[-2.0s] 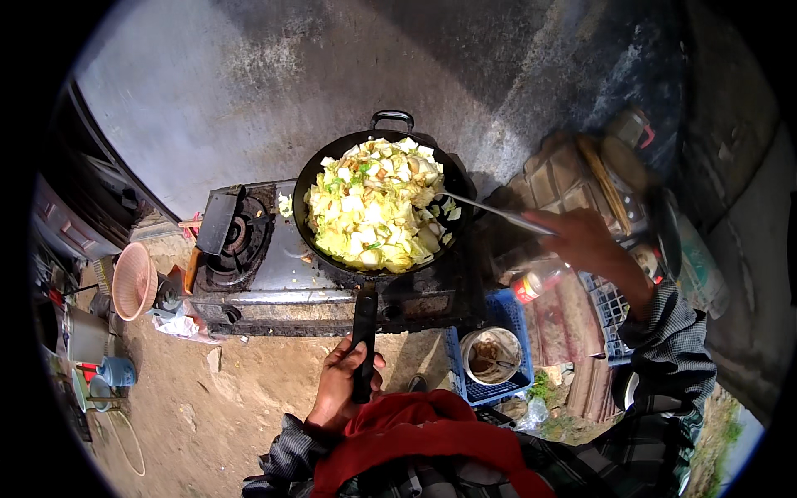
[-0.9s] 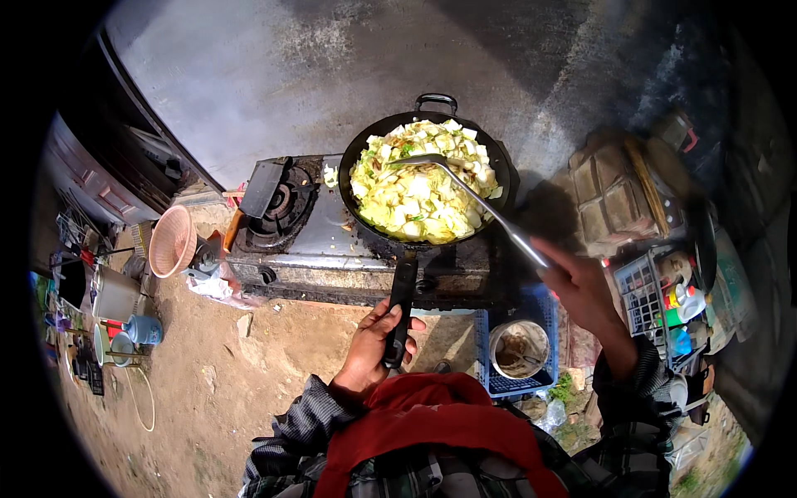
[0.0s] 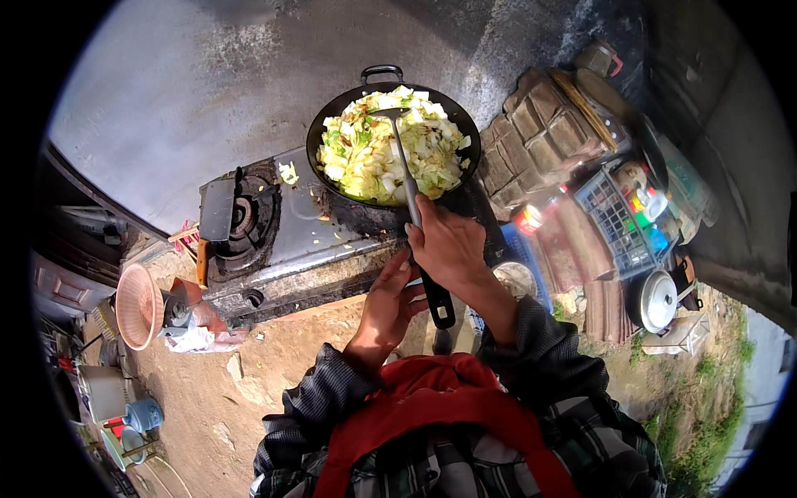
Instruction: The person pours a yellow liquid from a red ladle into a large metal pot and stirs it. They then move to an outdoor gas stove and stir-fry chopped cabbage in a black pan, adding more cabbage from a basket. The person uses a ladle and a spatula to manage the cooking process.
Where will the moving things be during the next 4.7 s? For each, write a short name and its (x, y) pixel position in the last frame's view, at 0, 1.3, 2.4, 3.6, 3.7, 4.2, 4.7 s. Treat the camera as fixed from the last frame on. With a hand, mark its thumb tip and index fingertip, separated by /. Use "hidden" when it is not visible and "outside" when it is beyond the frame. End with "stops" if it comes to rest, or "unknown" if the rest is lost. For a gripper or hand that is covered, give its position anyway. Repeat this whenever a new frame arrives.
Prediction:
red plastic water scoop: hidden outside outside (572, 480) (566, 469) (540, 400) (539, 377)
metal ladle with dark handle: hidden outside outside (566, 497) (562, 486) (530, 415) (530, 394)
left hand: (406, 267)/(413, 251) (502, 482)/(491, 486) outside (549, 497)/outside (543, 488)/(535, 490) (520, 424)/(514, 428) (522, 401)/(516, 404)
right hand: (415, 228)/(422, 196) outside outside outside outside (541, 440)/(542, 431) (578, 373)/(586, 368)

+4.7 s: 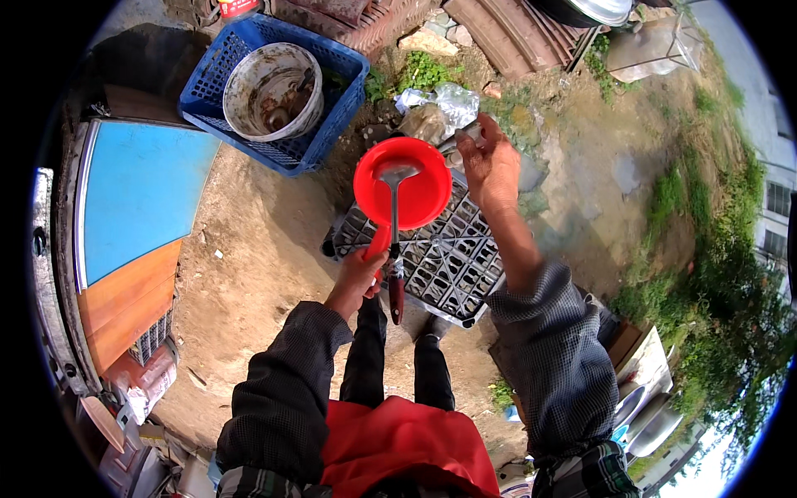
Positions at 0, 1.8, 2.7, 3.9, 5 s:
red plastic water scoop: (401, 187) (403, 195) (429, 178) (511, 166) (503, 185)
metal ladle with dark handle: (395, 230) (510, 302) (526, 332) (489, 343) (538, 298)
left hand: (387, 251)/(384, 261) (355, 235)/(350, 249) (373, 231)/(376, 240) (442, 190)/(443, 188) (446, 222)/(439, 204)
right hand: (459, 141)/(483, 119) (490, 350)/(500, 323) (501, 379)/(511, 354) (460, 388)/(478, 370) (520, 344)/(526, 318)

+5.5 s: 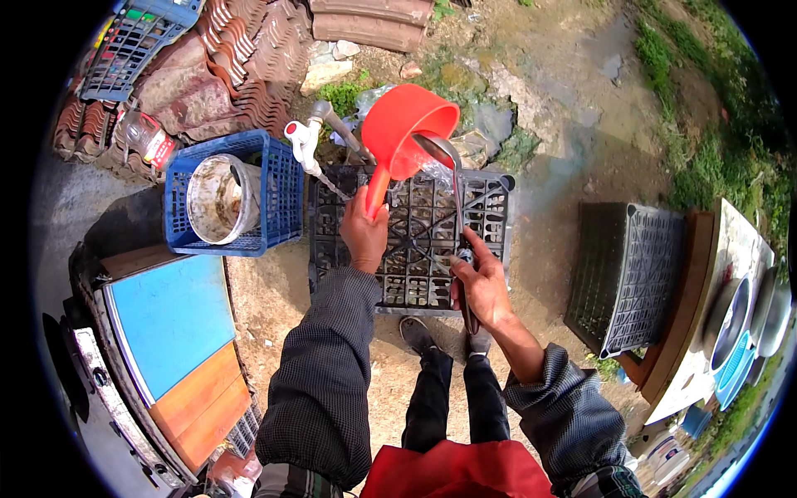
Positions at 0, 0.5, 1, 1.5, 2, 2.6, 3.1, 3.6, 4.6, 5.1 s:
red plastic water scoop: (407, 134) (394, 193) (342, 217) (347, 213) stops
metal ladle with dark handle: (458, 218) (548, 276) (502, 327) (456, 348) (367, 398) (306, 449) (306, 488) outside outside outside
left hand: (382, 208)/(366, 185) (382, 294)/(362, 277) (358, 272)/(361, 273) (351, 284)/(357, 284) (402, 459)/(417, 440) (363, 486)/(358, 482) outside outside outside outside
right hand: (454, 259)/(465, 231) (525, 347)/(546, 307) (493, 393)/(508, 353) (457, 418)/(480, 368) (410, 446)/(406, 400) (318, 204)/(278, 170) (332, 148)/(309, 135) (293, 148)/(275, 127) outside outside

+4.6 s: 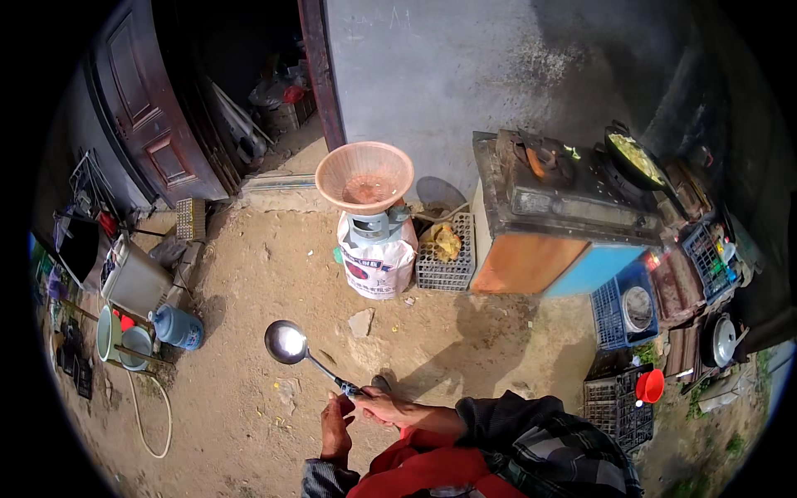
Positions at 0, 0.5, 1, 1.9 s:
metal ladle with dark handle: (319, 365) (227, 228) (248, 159) (294, 73)
left hand: (331, 397)/(351, 398) (253, 474)/(252, 479) (182, 201)/(183, 210) (251, 123)/(252, 127)
right hand: (352, 395)/(357, 405) (242, 249)/(244, 253) (250, 176)/(254, 176) (289, 79)/(291, 81)

